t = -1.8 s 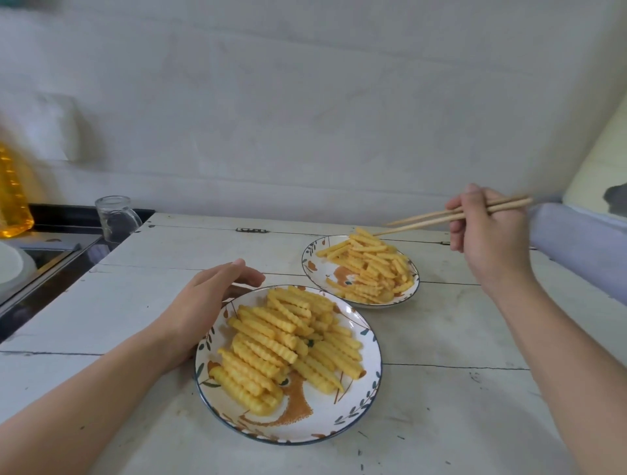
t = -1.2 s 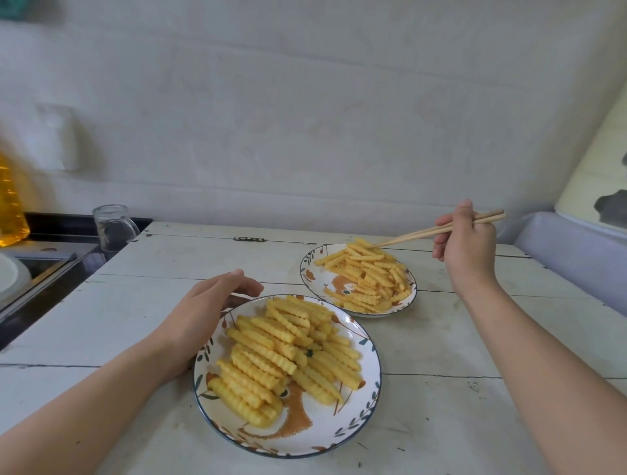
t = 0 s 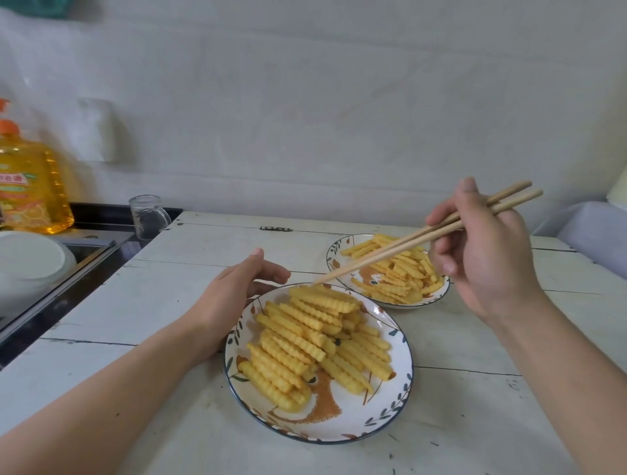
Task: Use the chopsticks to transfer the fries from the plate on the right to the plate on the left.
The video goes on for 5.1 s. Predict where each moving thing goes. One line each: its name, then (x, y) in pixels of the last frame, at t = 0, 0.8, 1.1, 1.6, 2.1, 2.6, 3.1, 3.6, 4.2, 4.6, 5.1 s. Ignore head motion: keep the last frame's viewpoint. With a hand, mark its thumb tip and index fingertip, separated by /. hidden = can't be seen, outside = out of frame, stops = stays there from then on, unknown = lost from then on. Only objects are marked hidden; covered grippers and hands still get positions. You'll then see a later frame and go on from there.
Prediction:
pair of wooden chopsticks: (429, 234) (467, 222) (464, 226) (441, 247) (457, 221) (420, 205) (446, 216) (437, 242) (457, 212) (496, 251) (494, 252)
crinkle-cut fry: hidden (393, 247) (396, 248) (317, 294) (330, 297) (330, 297) (330, 297) hidden hidden hidden hidden
crinkle-cut fry: hidden hidden hidden hidden hidden (360, 247) (363, 245) (325, 304) (315, 304) stops
left hand: (258, 249)/(287, 280) (258, 250)/(285, 278) (260, 250)/(287, 279) (258, 249)/(287, 279) (258, 248)/(289, 278) (257, 247)/(289, 276) (257, 248)/(288, 278) (257, 248)/(287, 279) (258, 250)/(289, 278) (254, 249)/(284, 273) (234, 239)/(273, 267)
right hand: (464, 179)/(434, 223) (481, 190)/(457, 216) (480, 189)/(453, 222) (479, 192)/(441, 239) (485, 187)/(453, 216) (446, 161)/(420, 203) (478, 193)/(449, 208) (467, 191)/(454, 227) (484, 177)/(458, 205) (522, 208)/(488, 243) (519, 200)/(484, 246)

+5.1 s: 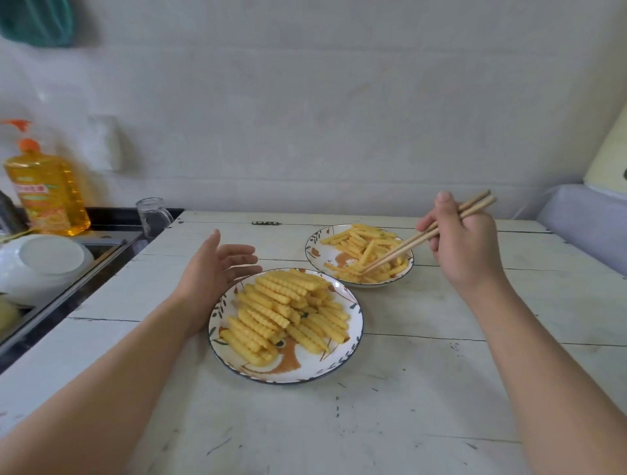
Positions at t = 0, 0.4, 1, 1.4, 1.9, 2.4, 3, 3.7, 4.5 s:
pair of wooden chopsticks: (428, 234) (427, 242) (436, 235) (422, 244) (416, 248) (414, 248) (442, 236) (436, 239) (438, 240)
crinkle-cut fry: (357, 273) (330, 299) (304, 353) stops
left hand: (219, 232)/(254, 255) (208, 228)/(245, 244) (221, 237)/(255, 254) stops
right hand: (445, 189)/(421, 229) (468, 187)/(446, 227) (462, 191)/(442, 227) (435, 209)/(413, 240) (430, 213)/(411, 242) (429, 214)/(408, 244) (480, 187)/(446, 227) (451, 200)/(427, 234) (473, 193)/(439, 233)

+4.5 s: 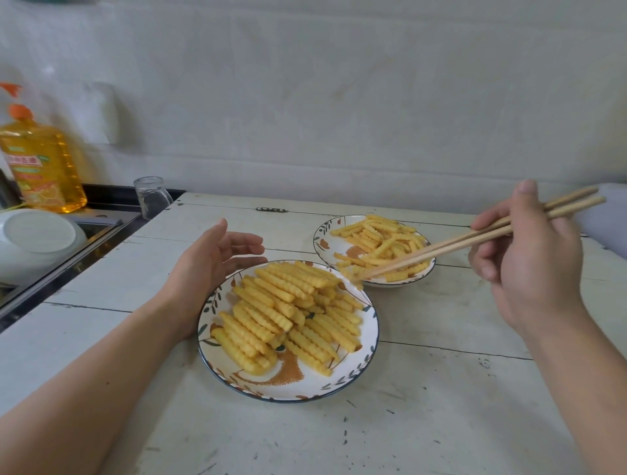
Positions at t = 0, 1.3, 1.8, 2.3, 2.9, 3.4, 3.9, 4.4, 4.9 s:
pair of wooden chopsticks: (478, 237) (494, 225) (451, 234) (446, 263) (415, 276) (413, 280) (396, 284) (499, 223) (450, 245)
crinkle-cut fry: (353, 278) (346, 305) (346, 305) (346, 305) hidden hidden hidden hidden hidden
crinkle-cut fry: hidden (379, 247) (378, 248) (324, 347) (300, 373) (308, 364) (307, 356) stops
right hand: (527, 180)/(483, 229) (529, 185)/(485, 221) (475, 198)/(442, 231) (471, 192)/(465, 243) (420, 210)/(424, 263) (429, 214)/(420, 266) (415, 227)/(402, 276) (522, 181)/(486, 215) (464, 202)/(435, 238)

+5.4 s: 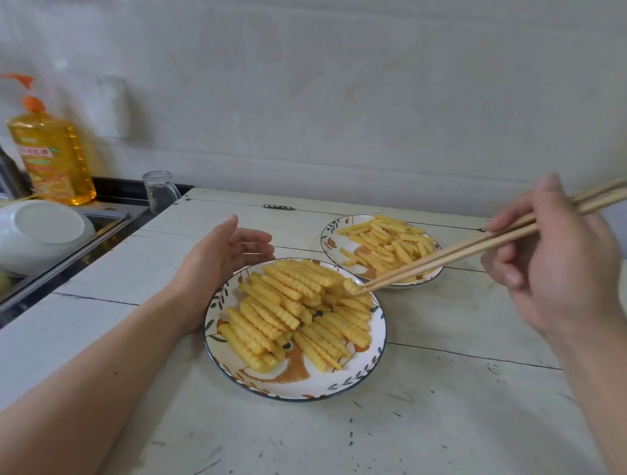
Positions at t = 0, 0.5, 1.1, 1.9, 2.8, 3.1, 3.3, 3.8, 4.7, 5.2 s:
pair of wooden chopsticks: (490, 241) (454, 239) (452, 234) (472, 243) (422, 237) (416, 243) (465, 225) (439, 272) (477, 235) (479, 228)
crinkle-cut fry: (357, 292) (349, 316) (349, 316) (349, 316) (349, 316) (349, 316) (349, 316) hidden hidden hidden
crinkle-cut fry: hidden (354, 257) (352, 255) (344, 289) hidden hidden hidden hidden hidden hidden
crinkle-cut fry: hidden hidden hidden (352, 256) (352, 256) (353, 259) (333, 259) (310, 351) (308, 361) (308, 361)
right hand: (544, 175)/(500, 229) (484, 204)/(450, 233) (498, 192)/(455, 226) (513, 186)/(466, 233) (444, 201)/(417, 230) (433, 206)/(402, 240) (520, 172)/(477, 216) (444, 207)/(441, 264) (508, 195)/(470, 230) (530, 184)/(480, 220)

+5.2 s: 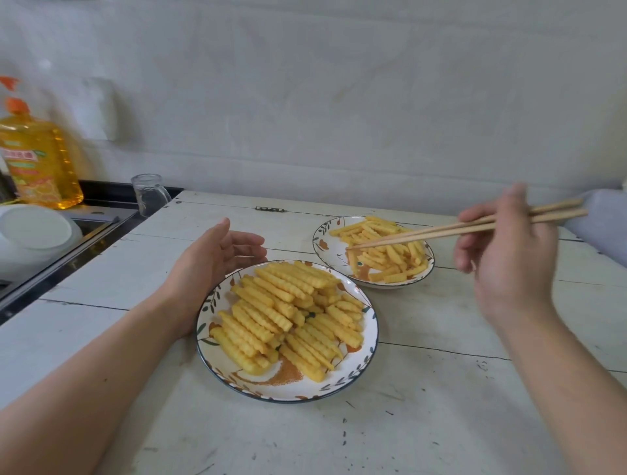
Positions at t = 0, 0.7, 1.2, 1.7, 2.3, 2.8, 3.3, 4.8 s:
pair of wooden chopsticks: (466, 228) (421, 267) (445, 247) (470, 240) (450, 257) (468, 232) (490, 237) (443, 243)
crinkle-cut fry: (353, 261) (300, 372) (300, 372) (300, 372) (300, 372) (300, 372) (300, 372) hidden
crinkle-cut fry: hidden hidden hidden (378, 275) (323, 327) (302, 355) stops
crinkle-cut fry: hidden hidden hidden hidden hidden (394, 279) (399, 277) (284, 378)
right hand: (514, 185)/(467, 221) (457, 198)/(432, 255) (494, 180)/(466, 231) (493, 199)/(464, 233) (512, 174)/(474, 234) (499, 176)/(467, 224) (515, 187)/(482, 228) (465, 201)/(433, 234)

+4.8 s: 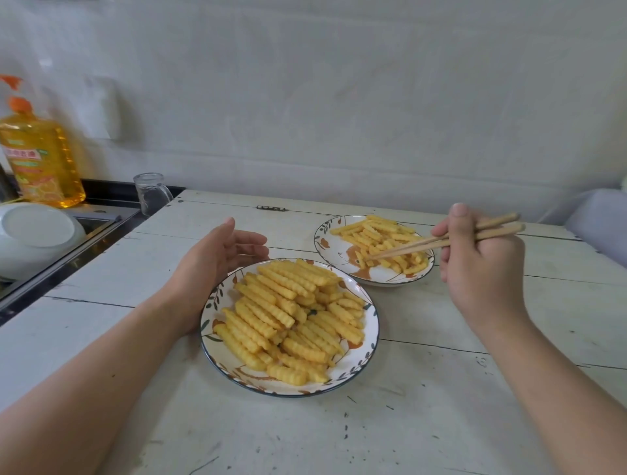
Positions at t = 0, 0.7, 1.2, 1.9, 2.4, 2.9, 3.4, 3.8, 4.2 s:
pair of wooden chopsticks: (444, 241) (476, 230) (450, 240) (491, 227) (447, 249) (443, 241) (460, 252) (451, 249) (501, 224)
crinkle-cut fry: (362, 259) (362, 259) (362, 262) (371, 256) (330, 312) (328, 315) hidden hidden hidden
crinkle-cut fry: hidden hidden hidden hidden hidden (372, 260) (327, 316) stops
right hand: (466, 199)/(433, 232) (512, 187)/(473, 226) (476, 197)/(438, 232) (548, 179)/(490, 220) (490, 179)/(446, 240) (468, 201)/(438, 234) (513, 180)/(461, 243) (471, 199)/(449, 241) (541, 175)/(491, 216)

